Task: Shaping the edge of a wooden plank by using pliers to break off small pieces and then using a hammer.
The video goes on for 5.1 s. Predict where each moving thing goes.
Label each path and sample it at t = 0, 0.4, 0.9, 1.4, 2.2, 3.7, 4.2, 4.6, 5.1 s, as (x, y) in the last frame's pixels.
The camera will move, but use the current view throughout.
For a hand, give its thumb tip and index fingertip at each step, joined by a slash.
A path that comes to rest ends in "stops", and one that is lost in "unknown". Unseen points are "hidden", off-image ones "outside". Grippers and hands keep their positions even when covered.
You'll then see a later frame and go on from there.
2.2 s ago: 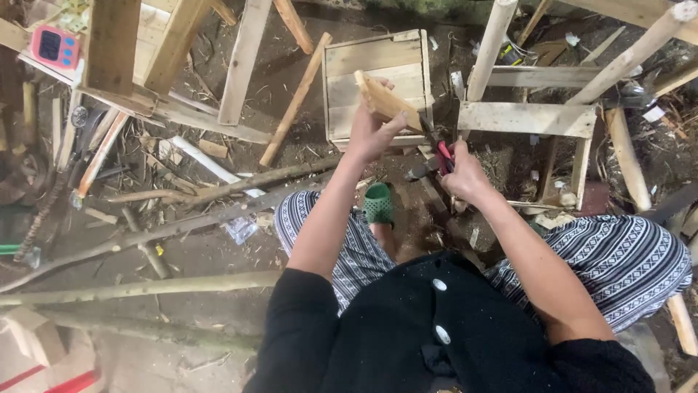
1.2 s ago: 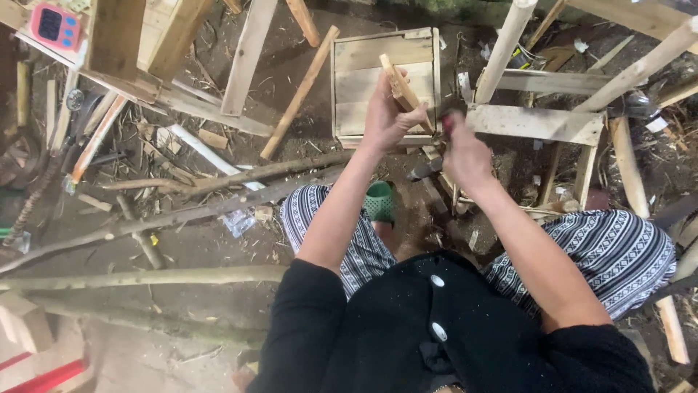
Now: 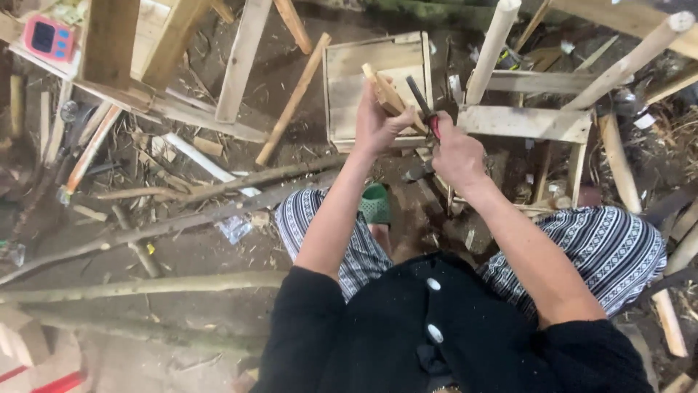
light wooden plank: (393, 98) (392, 99) (391, 100) (381, 102) (384, 121) (384, 112) (387, 117) (388, 119) (396, 119)
red and black pliers: (430, 118) (433, 120) (432, 116) (458, 134) (486, 154) (468, 185) (485, 184) (465, 193) (475, 180)
left hand: (412, 111)/(388, 82) (411, 108)/(388, 79) (410, 110)/(386, 81) (388, 112)/(375, 104) (356, 88)/(366, 95) (352, 77)/(380, 62) (359, 80)/(364, 73) (366, 85)/(365, 78) (376, 88)/(390, 90)
right hand: (443, 146)/(444, 116) (447, 144)/(447, 126) (439, 139)/(442, 123) (451, 161)/(456, 146) (456, 186)/(473, 147) (453, 214)/(455, 181) (458, 209)/(469, 178) (445, 217)/(451, 190) (451, 199)/(466, 170)

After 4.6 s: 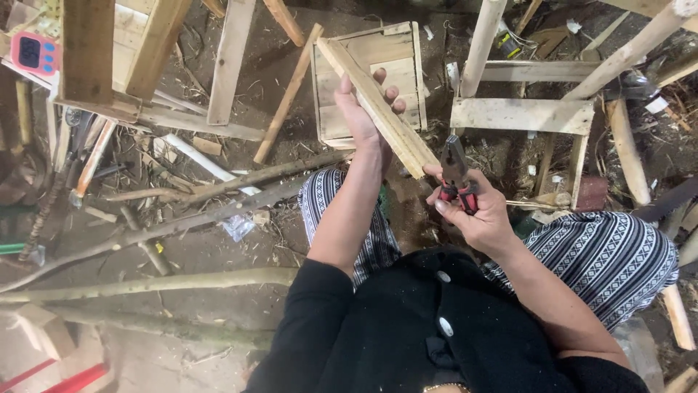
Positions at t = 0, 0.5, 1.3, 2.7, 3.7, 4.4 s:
light wooden plank: (377, 108) (385, 108) (410, 78) (365, 56) (386, 60) (372, 60)
red and black pliers: (458, 183) (468, 169) (497, 140) (437, 187) (428, 202) (425, 199)
left hand: (351, 75)/(350, 67) (361, 78)/(378, 78) (400, 86)/(393, 77) (354, 63)/(380, 61) (367, 66)/(411, 77) (361, 68)/(389, 55)
right hand: (439, 208)/(443, 181) (444, 190)/(458, 159) (462, 157)/(482, 136) (439, 212)/(423, 176) (424, 219)/(411, 213) (417, 219)/(409, 206)

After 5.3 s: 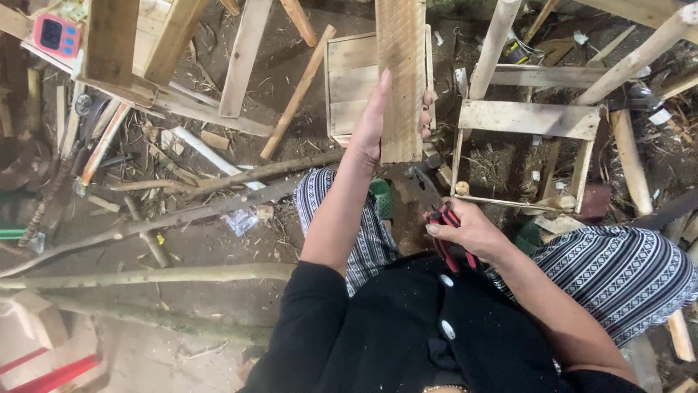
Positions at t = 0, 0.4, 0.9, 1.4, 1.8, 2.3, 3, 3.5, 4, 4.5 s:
light wooden plank: (401, 68) (407, 69) (428, 75) (440, 77) (440, 82) (429, 98) (412, 73) (395, 92) (393, 103) (396, 113)
red and black pliers: (442, 214) (445, 213) (441, 213) (438, 220) (437, 217) (433, 216) (444, 198) (447, 193) (449, 182) (450, 177)
left hand: (387, 73)/(421, 73) (393, 74)/(423, 71) (402, 70)/(447, 105) (412, 73)/(454, 109) (412, 75)/(453, 116) (410, 79)/(447, 112) (395, 78)/(426, 84) (390, 86)/(408, 100) (386, 91)/(406, 108) (390, 93)/(396, 110)
right hand: (430, 231)/(428, 217) (437, 229)/(432, 217) (430, 225)/(431, 217) (426, 232)/(418, 230) (419, 227)/(418, 229) (419, 234)/(426, 236) (432, 212)/(435, 211) (438, 208)/(438, 188) (450, 193)/(450, 173) (445, 190)/(453, 176)

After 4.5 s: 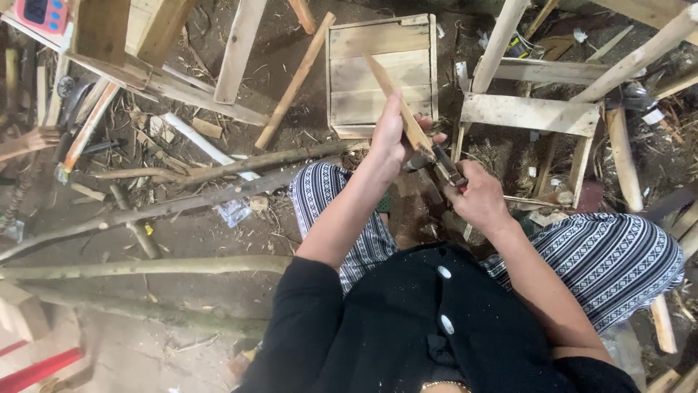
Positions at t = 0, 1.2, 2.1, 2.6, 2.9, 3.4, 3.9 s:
light wooden plank: (400, 107) (394, 73) (434, 76) (452, 82) (464, 86) (464, 88) (428, 84)
red and black pliers: (452, 175) (456, 185) (435, 209) (431, 219) stops
left hand: (396, 87)/(400, 104) (400, 104)/(417, 95) (412, 87)/(453, 96) (423, 91)/(466, 112) (426, 111)/(457, 105) (428, 113)/(450, 104) (408, 87)/(439, 92)
right hand: (446, 188)/(454, 174) (437, 190)/(443, 178) (428, 215)/(419, 213) (420, 225)/(411, 228) (409, 236)/(411, 238) (406, 231)/(414, 238) (410, 237)/(407, 228)

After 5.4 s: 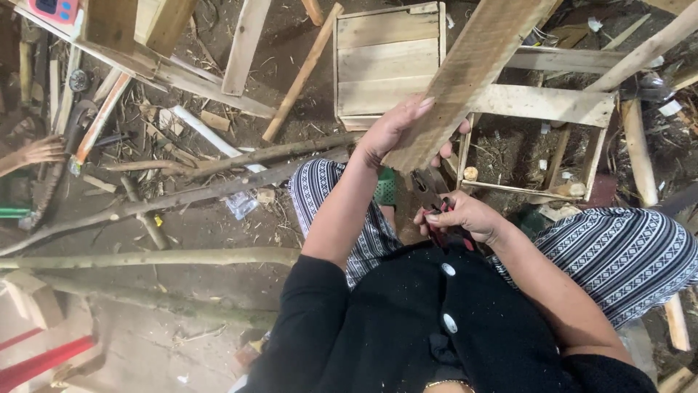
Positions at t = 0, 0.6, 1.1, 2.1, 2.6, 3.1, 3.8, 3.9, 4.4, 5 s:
light wooden plank: (467, 76) (491, 91) (476, 89) (406, 73) (393, 91) (391, 101) (393, 103) (394, 103) (396, 79) (387, 77)
red and black pliers: (440, 212) (430, 215) (432, 219) (449, 196) (446, 181) (448, 171) (448, 181) (448, 181) (464, 184) outside
left hand: (432, 95)/(458, 90) (441, 116)/(472, 109) (444, 108)/(466, 125) (408, 78)/(409, 69) (390, 79)/(398, 90) (392, 87)/(382, 92) (414, 100)/(378, 99) (414, 103)/(379, 99) (404, 85)/(399, 78) (405, 71)/(381, 44)
right hand: (425, 220)/(422, 218) (413, 235)/(419, 238) (418, 227)/(422, 227) (439, 215)/(441, 206) (435, 198)/(441, 184) (449, 184)/(460, 181) (436, 194)/(437, 185) (431, 194)/(434, 184) (444, 182)/(448, 178) outside

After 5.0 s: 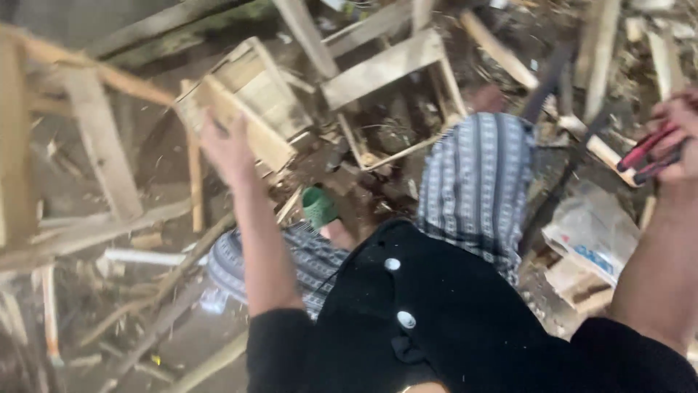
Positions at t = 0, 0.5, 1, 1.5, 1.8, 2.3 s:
red and black pliers: (660, 147) (623, 171) (589, 193) (557, 213) (588, 195) (472, 245)
hand saw with black and white handle: (542, 93) (542, 93) (541, 109) (553, 138) (558, 148) (375, 169)
left hand: (241, 120)/(208, 110) (281, 146)/(253, 131) (293, 148)/(268, 129) (372, 159)/(367, 130) (514, 184)/(511, 173) (410, 235)/(414, 214)
right hand: (678, 105)/(683, 91) (520, 206)/(521, 205) (511, 214)/(514, 210) (536, 203)/(542, 201) (555, 206)/(570, 193) (437, 244)/(450, 234)

